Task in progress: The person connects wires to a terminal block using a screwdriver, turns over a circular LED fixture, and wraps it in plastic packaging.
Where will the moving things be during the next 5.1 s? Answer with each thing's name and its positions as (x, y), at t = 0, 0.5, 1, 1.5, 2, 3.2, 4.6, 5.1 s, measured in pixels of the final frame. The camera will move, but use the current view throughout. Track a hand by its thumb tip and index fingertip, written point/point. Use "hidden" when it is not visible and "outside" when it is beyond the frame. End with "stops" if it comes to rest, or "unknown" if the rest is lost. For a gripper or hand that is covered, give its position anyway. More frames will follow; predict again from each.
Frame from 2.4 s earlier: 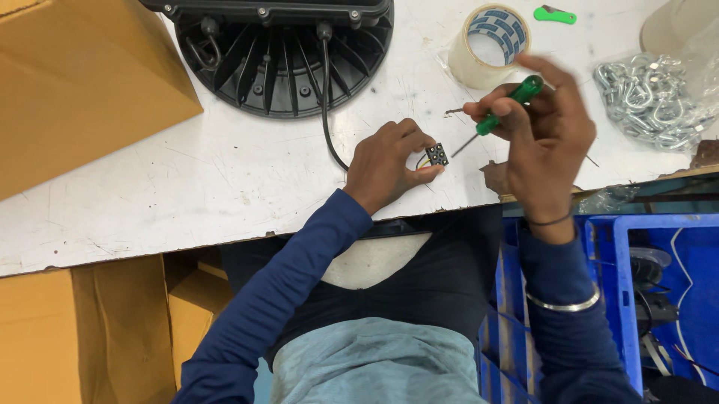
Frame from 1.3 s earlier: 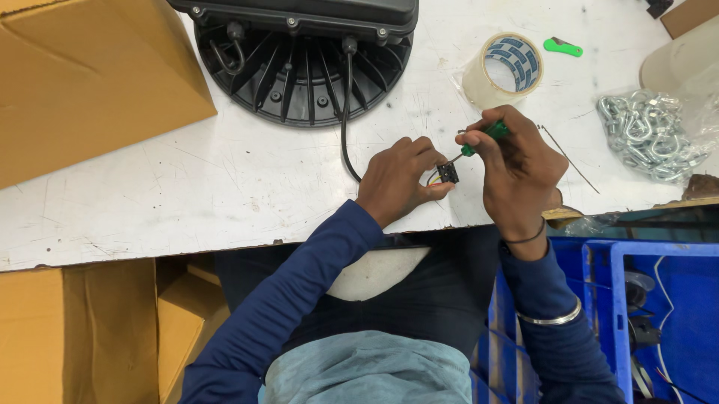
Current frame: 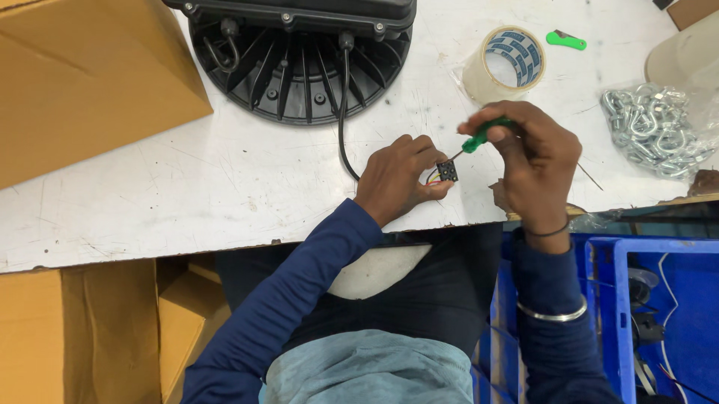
green-handled screwdriver: (477, 140) (483, 141) (474, 143) (477, 146) (450, 152) (459, 154) (471, 158) (460, 143)
left hand: (447, 185)/(442, 163) (449, 186)/(442, 165) (447, 188)/(442, 163) (445, 187)/(443, 167) (447, 188)/(447, 149) (447, 190)/(442, 165) stops
right hand: (484, 125)/(481, 115) (496, 115)/(502, 103) (476, 118)/(488, 109) (500, 127)/(491, 123) (466, 150)/(457, 154) (525, 115)/(497, 138) (562, 97)/(503, 132) (452, 122)/(449, 112)

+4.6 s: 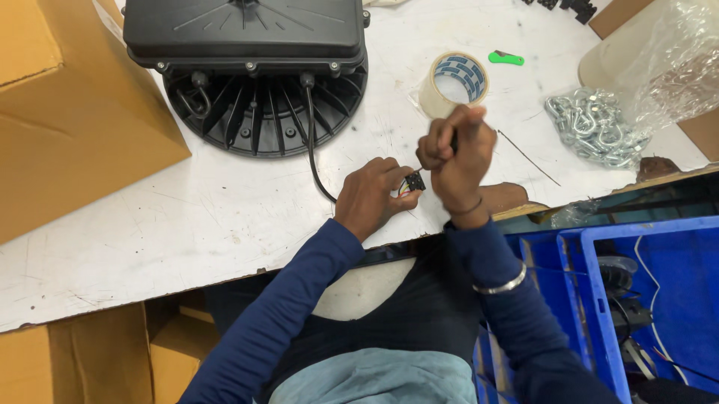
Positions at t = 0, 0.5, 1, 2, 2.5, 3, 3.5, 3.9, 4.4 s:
green-handled screwdriver: (427, 166) (415, 154) (429, 161) (445, 151) (441, 152) (427, 171) (428, 166) (428, 163) (437, 153)
right hand: (490, 105)/(452, 140) (404, 137)/(401, 129) (443, 146)/(431, 136) (434, 152)/(441, 133) (432, 153)/(436, 138) (432, 172)/(431, 167) (478, 141)/(456, 175) (457, 107)/(441, 149) (478, 119)/(451, 131)

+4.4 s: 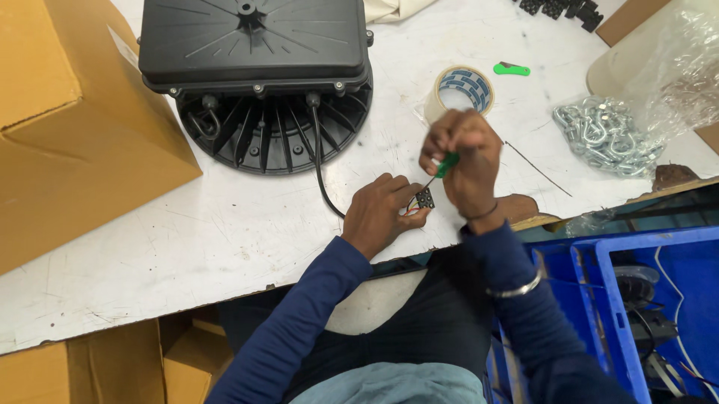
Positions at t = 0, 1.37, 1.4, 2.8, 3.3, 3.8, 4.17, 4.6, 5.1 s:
green-handled screwdriver: (444, 168) (432, 178) (430, 177) (446, 182) (454, 208) (464, 205) (467, 204) (472, 205) (472, 217)
small black terminal block: (424, 199) (424, 201) (424, 201) (432, 199) (429, 207) (443, 196) (448, 197) (447, 197) (444, 206)
black power cable: (319, 175) (319, 177) (319, 178) (330, 181) (331, 183) (330, 184) (332, 184) (324, 186) (318, 190)
left hand: (426, 214)/(421, 190) (426, 217)/(419, 191) (426, 217)/(420, 191) (409, 204)/(408, 203) (404, 213)/(405, 211) (427, 203)/(430, 200) (433, 199)/(434, 193) (433, 199)/(433, 191) (427, 203)/(433, 196)
right hand: (482, 135)/(456, 146) (427, 176)/(427, 159) (423, 179)/(426, 163) (471, 167)/(460, 164) (428, 225)/(422, 191) (440, 214)/(440, 180) (443, 214)/(446, 181) (442, 216)/(446, 182) (438, 224)/(438, 189)

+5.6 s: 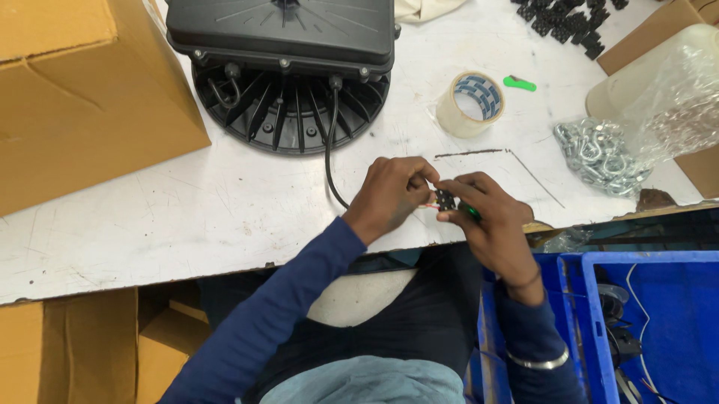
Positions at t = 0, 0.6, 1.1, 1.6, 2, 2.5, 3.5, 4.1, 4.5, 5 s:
green-handled screwdriver: (470, 211) (457, 201) (457, 201) (463, 198) (481, 181) (451, 170) (445, 179) (440, 181) (440, 178) (449, 165)
small black terminal block: (445, 200) (430, 192) (427, 192) stops
left hand: (432, 194)/(434, 180) (417, 191)/(423, 178) (415, 214)/(433, 176) (413, 212)/(437, 175) (419, 214)/(426, 149) (421, 211)/(429, 157) (416, 215)/(425, 166) stops
right hand: (440, 216)/(442, 185) (424, 209)/(435, 182) (425, 210)/(433, 186) (433, 202)/(441, 191) (486, 178)/(482, 163) (457, 164)/(453, 150) (471, 178)/(448, 164) (471, 182)/(446, 166) (454, 178)/(440, 164) (437, 173)/(445, 130)

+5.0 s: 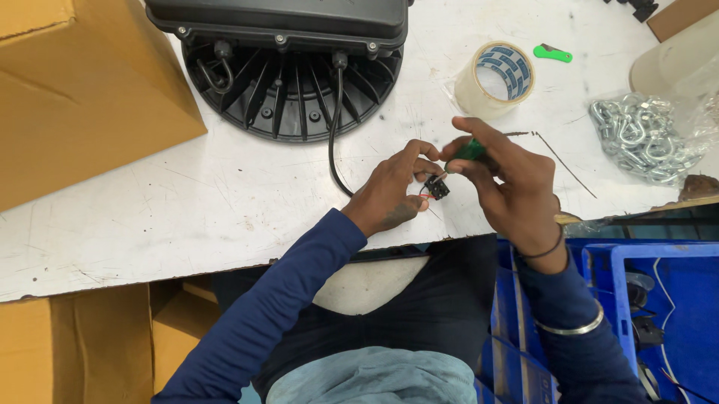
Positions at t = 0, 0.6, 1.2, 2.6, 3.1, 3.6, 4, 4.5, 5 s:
green-handled screwdriver: (463, 155) (462, 156) (452, 161) (450, 154) (451, 162) (451, 166) (462, 172) (461, 171) (452, 172)
left hand: (426, 205)/(434, 157) (425, 205)/(440, 173) (426, 207)/(438, 172) (434, 204)/(438, 170) (434, 203)/(437, 168) (437, 203)/(441, 173) (437, 205)/(445, 175) (436, 205)/(443, 177) (436, 203)/(439, 177)
right hand: (449, 163)/(458, 116) (454, 154)/(465, 123) (444, 164)/(444, 126) (432, 159)/(449, 117) (449, 163)/(451, 133) (451, 177)/(462, 141) (448, 161)/(471, 138) (448, 171)/(470, 143) (450, 168)/(462, 148)

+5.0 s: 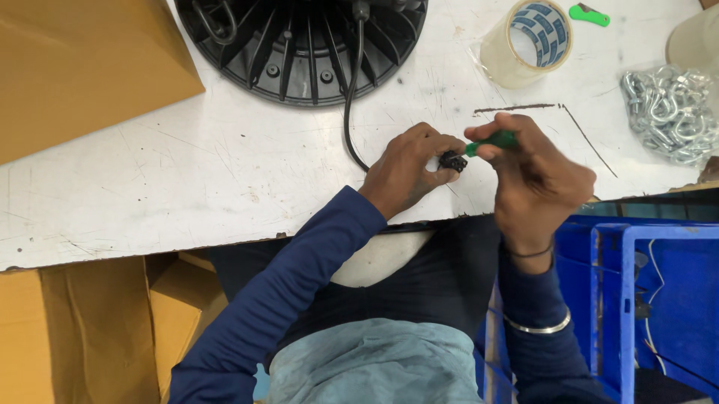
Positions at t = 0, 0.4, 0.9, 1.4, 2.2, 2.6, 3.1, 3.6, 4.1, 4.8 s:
green-handled screwdriver: (483, 145) (487, 142) (496, 154) (488, 138) (495, 142) (496, 141) (498, 146) (503, 152) (513, 145) (513, 144)
left hand: (454, 178)/(460, 150) (453, 181)/(464, 151) (454, 180)/(460, 151) (455, 180)/(461, 151) (455, 179)/(463, 149) (458, 179)/(466, 152) (459, 179)/(465, 155) (459, 181)/(472, 152) (462, 181)/(474, 151) (464, 181)/(467, 152)
right hand: (481, 141)/(498, 118) (470, 145)/(512, 94) (476, 153)/(516, 125) (470, 139)/(491, 95) (478, 141)/(519, 103) (480, 145)/(510, 106) (486, 145)/(510, 111) (487, 156)/(508, 123) (503, 146)/(523, 110) (489, 154)/(531, 94)

